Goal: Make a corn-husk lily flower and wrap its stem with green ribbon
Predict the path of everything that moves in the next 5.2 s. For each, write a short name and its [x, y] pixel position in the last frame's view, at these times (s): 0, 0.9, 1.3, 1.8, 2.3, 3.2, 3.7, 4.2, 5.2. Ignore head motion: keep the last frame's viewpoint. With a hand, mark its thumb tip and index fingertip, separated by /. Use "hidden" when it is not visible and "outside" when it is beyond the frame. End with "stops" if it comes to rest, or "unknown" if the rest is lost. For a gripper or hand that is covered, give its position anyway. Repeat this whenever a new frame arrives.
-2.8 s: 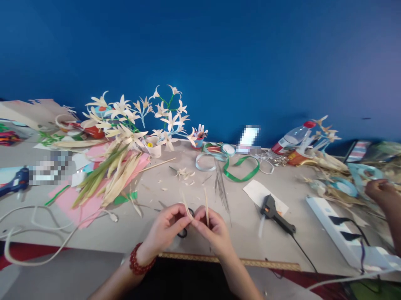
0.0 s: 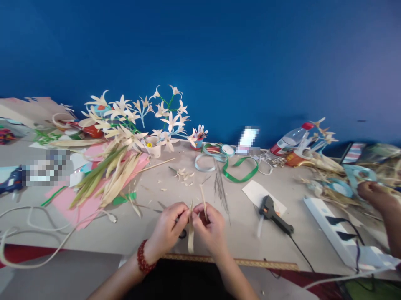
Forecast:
pale corn husk piece: [190, 229] [195, 208] [200, 217] [200, 218] [193, 216] [197, 215] [194, 215] [187, 222] [187, 224]
wooden stick: [206, 213] [214, 215] [200, 221] [198, 225] [197, 230] [199, 228] [192, 227] [202, 239] [200, 241]
left hand: [188, 211]/[187, 223] [185, 210]/[184, 221] [193, 217]/[195, 225] [190, 216]/[192, 225] [187, 220]/[187, 226] [188, 216]/[187, 221] [184, 217]/[183, 223] [179, 218]/[177, 224] [181, 222]/[180, 227]
right hand: [194, 214]/[194, 218] [216, 204]/[205, 209] [196, 216]/[197, 234] [192, 217]/[194, 237] [194, 216]/[197, 239] [196, 219]/[198, 236] [187, 217]/[191, 239] [198, 218]/[207, 240] [193, 220]/[202, 244]

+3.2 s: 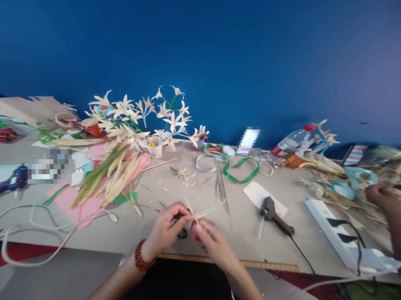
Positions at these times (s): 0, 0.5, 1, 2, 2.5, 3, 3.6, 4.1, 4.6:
pale corn husk piece: [199, 215] [195, 215] [189, 222] [189, 223] [189, 221] [197, 212] [192, 219] [190, 213] [188, 213]
wooden stick: [200, 227] [193, 227] [202, 239] [201, 241] [225, 242] [215, 219] [208, 222] [206, 225] [205, 224]
left hand: [189, 216]/[189, 221] [185, 217]/[184, 223] [180, 218]/[179, 223] [182, 222]/[181, 227] [178, 218]/[176, 222] [187, 215]/[187, 220] [191, 215]/[189, 220] [190, 215]/[185, 220] [186, 213]/[185, 221]
right hand: [198, 219]/[199, 236] [189, 217]/[192, 239] [199, 217]/[209, 240] [195, 220]/[203, 243] [225, 214]/[230, 239] [200, 211]/[203, 216] [196, 212]/[199, 217] [192, 220]/[196, 225] [195, 217]/[197, 223]

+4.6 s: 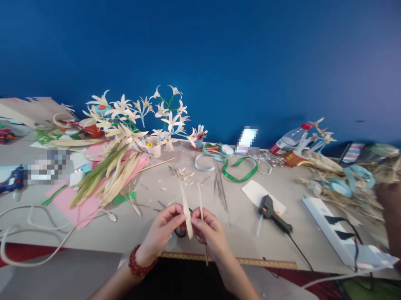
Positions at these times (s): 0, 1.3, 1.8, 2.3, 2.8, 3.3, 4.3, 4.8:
pale corn husk piece: [187, 212] [160, 193] [159, 192] [168, 194] [169, 195] [168, 194] [168, 195] [170, 197]
wooden stick: [203, 223] [221, 203] stops
black-handled scissors: [179, 227] [180, 218] [197, 217] [192, 226] stops
left hand: [185, 213]/[184, 220] [165, 200]/[166, 205] [164, 198]/[166, 201] [172, 198]/[176, 197] [174, 200]/[178, 201] [174, 200]/[177, 201] [173, 201]/[176, 204] [175, 205]/[176, 212]
right hand: [193, 216]/[195, 223] [183, 225]/[184, 218] [196, 222]/[200, 222] [194, 239]/[192, 232] [195, 238]/[192, 233] [192, 239]/[193, 233] [192, 237]/[195, 238] [192, 240]/[197, 240]

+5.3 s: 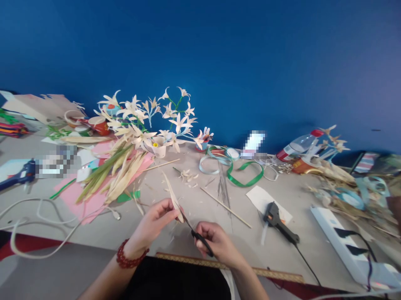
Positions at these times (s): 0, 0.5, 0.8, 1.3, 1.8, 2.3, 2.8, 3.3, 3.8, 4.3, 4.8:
pale corn husk piece: [174, 201] [173, 202] [171, 203] [171, 217] [186, 228] [192, 218] [186, 206] [182, 203] [181, 204] [180, 203] [181, 207]
black-handled scissors: [194, 232] [195, 231] [194, 230] [191, 223] [195, 211] [206, 208] [205, 207] [195, 227] [194, 227] [193, 228] [193, 231]
left hand: [179, 209]/[182, 213] [177, 211]/[180, 216] [176, 212]/[177, 219] [171, 212]/[172, 222] [191, 226]/[185, 229] [190, 213]/[190, 208] [189, 210]/[187, 214] [186, 205]/[185, 210] [184, 206]/[182, 212] [184, 205]/[182, 211] [184, 210]/[181, 215]
right hand: [193, 243]/[200, 243] [193, 245]/[204, 240] [193, 242]/[203, 238] [189, 236]/[198, 232] [186, 228]/[196, 215] [195, 219]/[204, 214] [194, 216]/[201, 213] [193, 243]/[197, 235] [192, 240]/[197, 235] [192, 239]/[198, 237] [194, 242]/[199, 242]

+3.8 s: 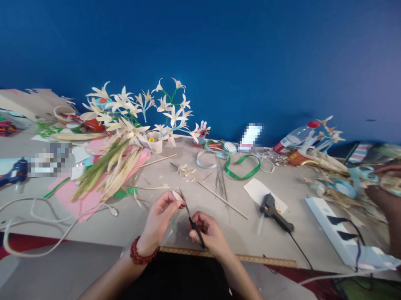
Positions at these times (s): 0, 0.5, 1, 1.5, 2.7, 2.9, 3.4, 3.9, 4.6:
pale corn husk piece: [178, 198] [177, 198] [178, 202] [178, 202] [177, 205] [176, 206] [177, 209] stops
left hand: [181, 201]/[179, 206] [181, 200]/[178, 205] [181, 204]/[178, 209] [181, 206]/[178, 211] [179, 208]/[176, 213] [178, 208]/[175, 213] [180, 212]/[177, 217] stops
right hand: [189, 233]/[194, 228] [189, 232]/[196, 230] [191, 235]/[197, 234] [193, 238]/[196, 234] [193, 237]/[198, 236] stops

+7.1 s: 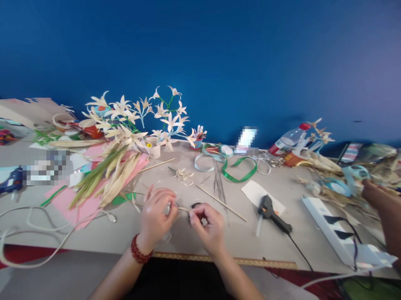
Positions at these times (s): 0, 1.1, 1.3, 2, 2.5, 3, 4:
pale corn husk piece: [184, 210] [191, 211] [189, 211] [192, 206] [193, 212] [193, 212] [195, 215]
left hand: [172, 202]/[176, 204] [185, 206]/[187, 211] [173, 199]/[176, 201] [179, 203]/[184, 209] [182, 202]/[184, 209] [180, 202]/[182, 208] [191, 207]/[195, 211]
right hand: [194, 212]/[194, 218] [196, 212]/[196, 217] [200, 210]/[200, 216] [203, 211]/[204, 215] [205, 213]/[205, 217] [205, 213]/[205, 218] [198, 212]/[200, 220]

